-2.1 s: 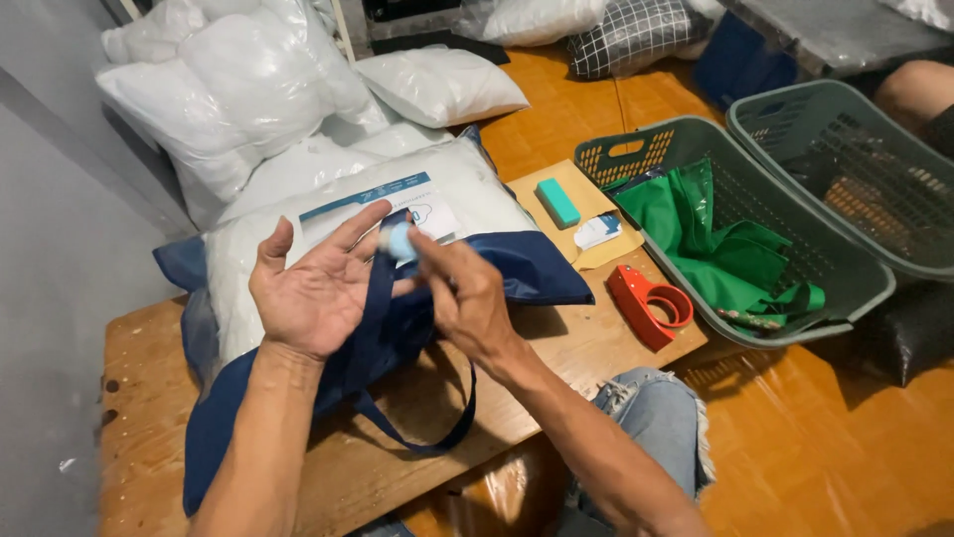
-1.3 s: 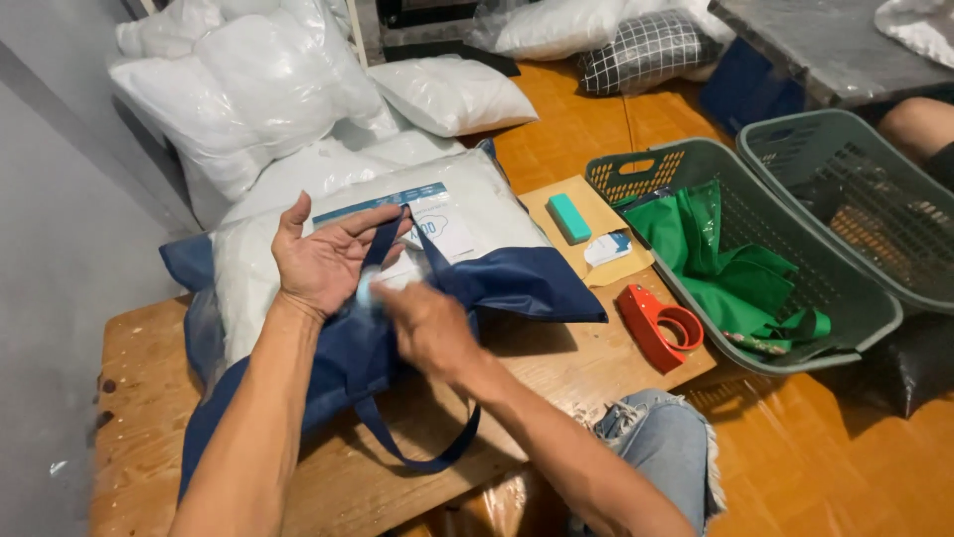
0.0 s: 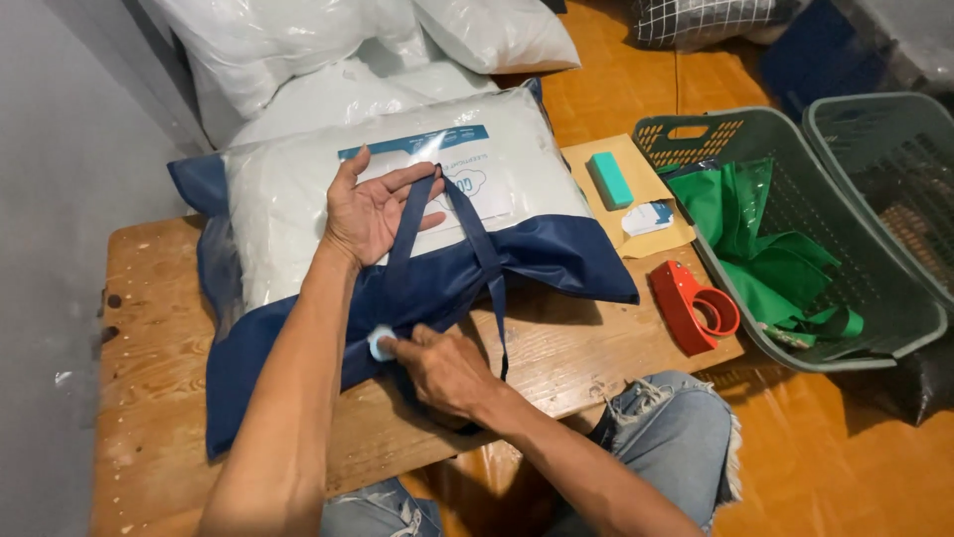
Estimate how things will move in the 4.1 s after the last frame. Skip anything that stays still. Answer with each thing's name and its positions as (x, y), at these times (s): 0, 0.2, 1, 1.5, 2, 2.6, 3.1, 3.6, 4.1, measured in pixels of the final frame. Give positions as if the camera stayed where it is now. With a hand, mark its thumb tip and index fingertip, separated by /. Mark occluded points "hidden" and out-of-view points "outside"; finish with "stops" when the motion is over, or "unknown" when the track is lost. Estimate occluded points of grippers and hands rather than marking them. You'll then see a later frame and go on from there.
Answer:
white pillow in navy and clear carry bag: (414, 194) (419, 194) (421, 196) (420, 198) (426, 209) (440, 197) (438, 200) (377, 223) (374, 217)
small light blue brush: (382, 345) (397, 292) (411, 328) (465, 265) (546, 302) (552, 316) (548, 314) (550, 342) (522, 370)
left hand: (361, 147)/(431, 163) (364, 149)/(433, 165) (365, 149)/(435, 166) (376, 152)/(431, 174) (455, 209)/(437, 203) (478, 339)/(493, 351) (503, 330)/(504, 329) (336, 329)/(337, 334) (331, 463)/(359, 464)
right hand: (405, 346)/(384, 336) (417, 321)/(394, 305) (434, 344)/(407, 330) (479, 298)/(467, 264) (552, 329)/(551, 299) (557, 342)/(571, 318) (561, 341)/(565, 322) (538, 341)/(548, 332) (517, 391)/(520, 366)

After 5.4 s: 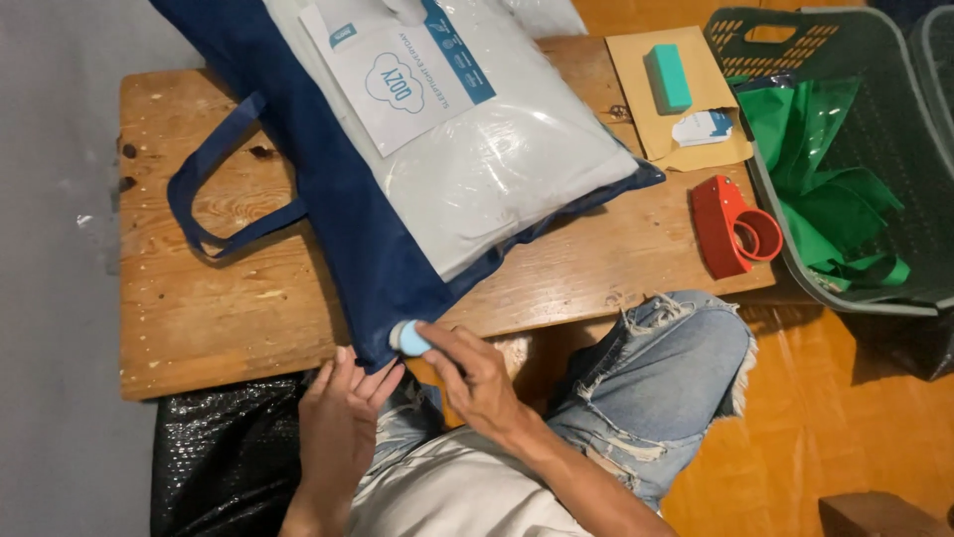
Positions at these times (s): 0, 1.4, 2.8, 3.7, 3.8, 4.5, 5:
white pillow in navy and clear carry bag: (405, 75) (409, 77) (408, 78) (404, 89) (408, 83) (403, 92) (392, 108)
small light blue brush: (411, 339) (384, 342) (384, 361) (407, 329) (391, 337) (415, 325) (457, 302)
left hand: (340, 353)/(371, 348) (387, 367)/(378, 341) (354, 369)/(338, 356) (360, 347)/(380, 358) (360, 345)/(383, 351) (378, 338)/(396, 345) (381, 332)/(400, 345)
right hand: (430, 354)/(418, 328) (411, 358)/(392, 335) (411, 376)/(399, 350) (428, 346)/(416, 320) (418, 356)/(405, 329) (438, 347)/(428, 316) (463, 328)/(457, 297)

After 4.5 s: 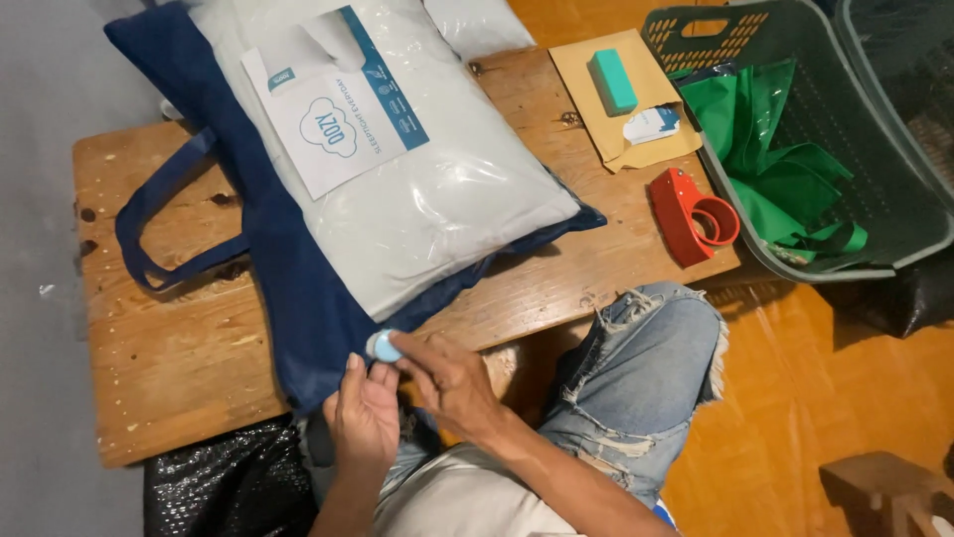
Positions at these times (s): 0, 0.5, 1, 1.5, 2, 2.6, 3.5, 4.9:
white pillow in navy and clear carry bag: (340, 116) (331, 134) (329, 122) (328, 135) (324, 132) (324, 145) (321, 140) (332, 142)
small light blue brush: (385, 346) (425, 317) (400, 334) (457, 304) (454, 305) (485, 302) (508, 293) (596, 282)
left hand: (354, 363)/(373, 367) (357, 356)/(377, 367) (364, 342)/(380, 338) (368, 344)/(387, 366) (392, 327)/(420, 343) (422, 322)/(444, 324) (444, 306)/(450, 302) (515, 293)/(528, 283)
right hand: (411, 364)/(396, 336) (435, 342)/(424, 312) (427, 350)/(413, 320) (465, 329)/(460, 298) (468, 326)/(462, 299) (490, 325)/(488, 297) (513, 316)/(513, 293) (595, 301)/(595, 280)

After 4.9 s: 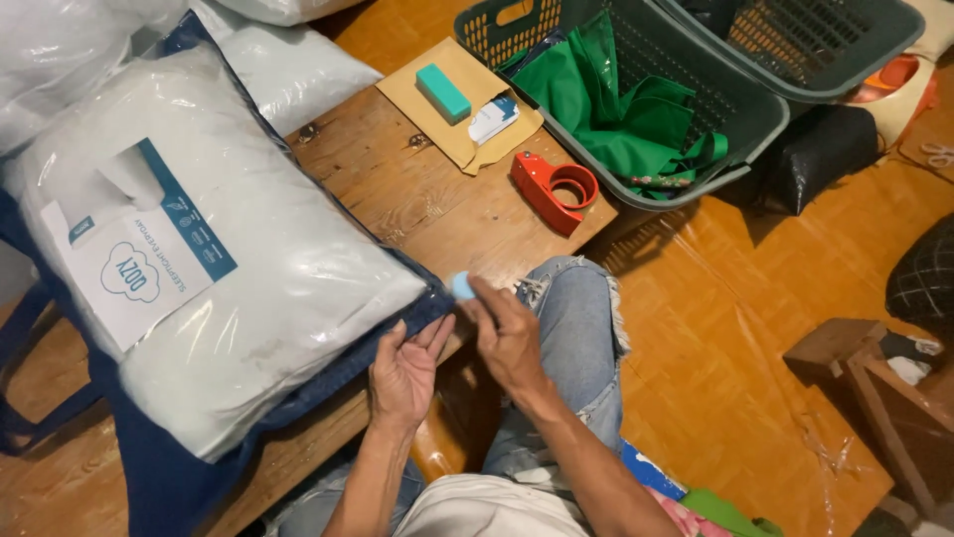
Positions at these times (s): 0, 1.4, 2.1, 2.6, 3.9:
white pillow in navy and clear carry bag: (140, 257) (135, 262) (153, 235) (216, 244) (239, 213)
small light blue brush: (462, 286) (459, 289) (450, 293) (481, 235) (155, 496)
left hand: (402, 322)/(410, 308) (394, 339)/(423, 325) (229, 415)/(213, 405) (326, 451)/(305, 420) (245, 456)/(219, 460)
right hand: (467, 304)/(461, 284) (469, 309)/(465, 285) (441, 314)/(445, 312) (458, 252)/(464, 240) (184, 507)/(137, 501)

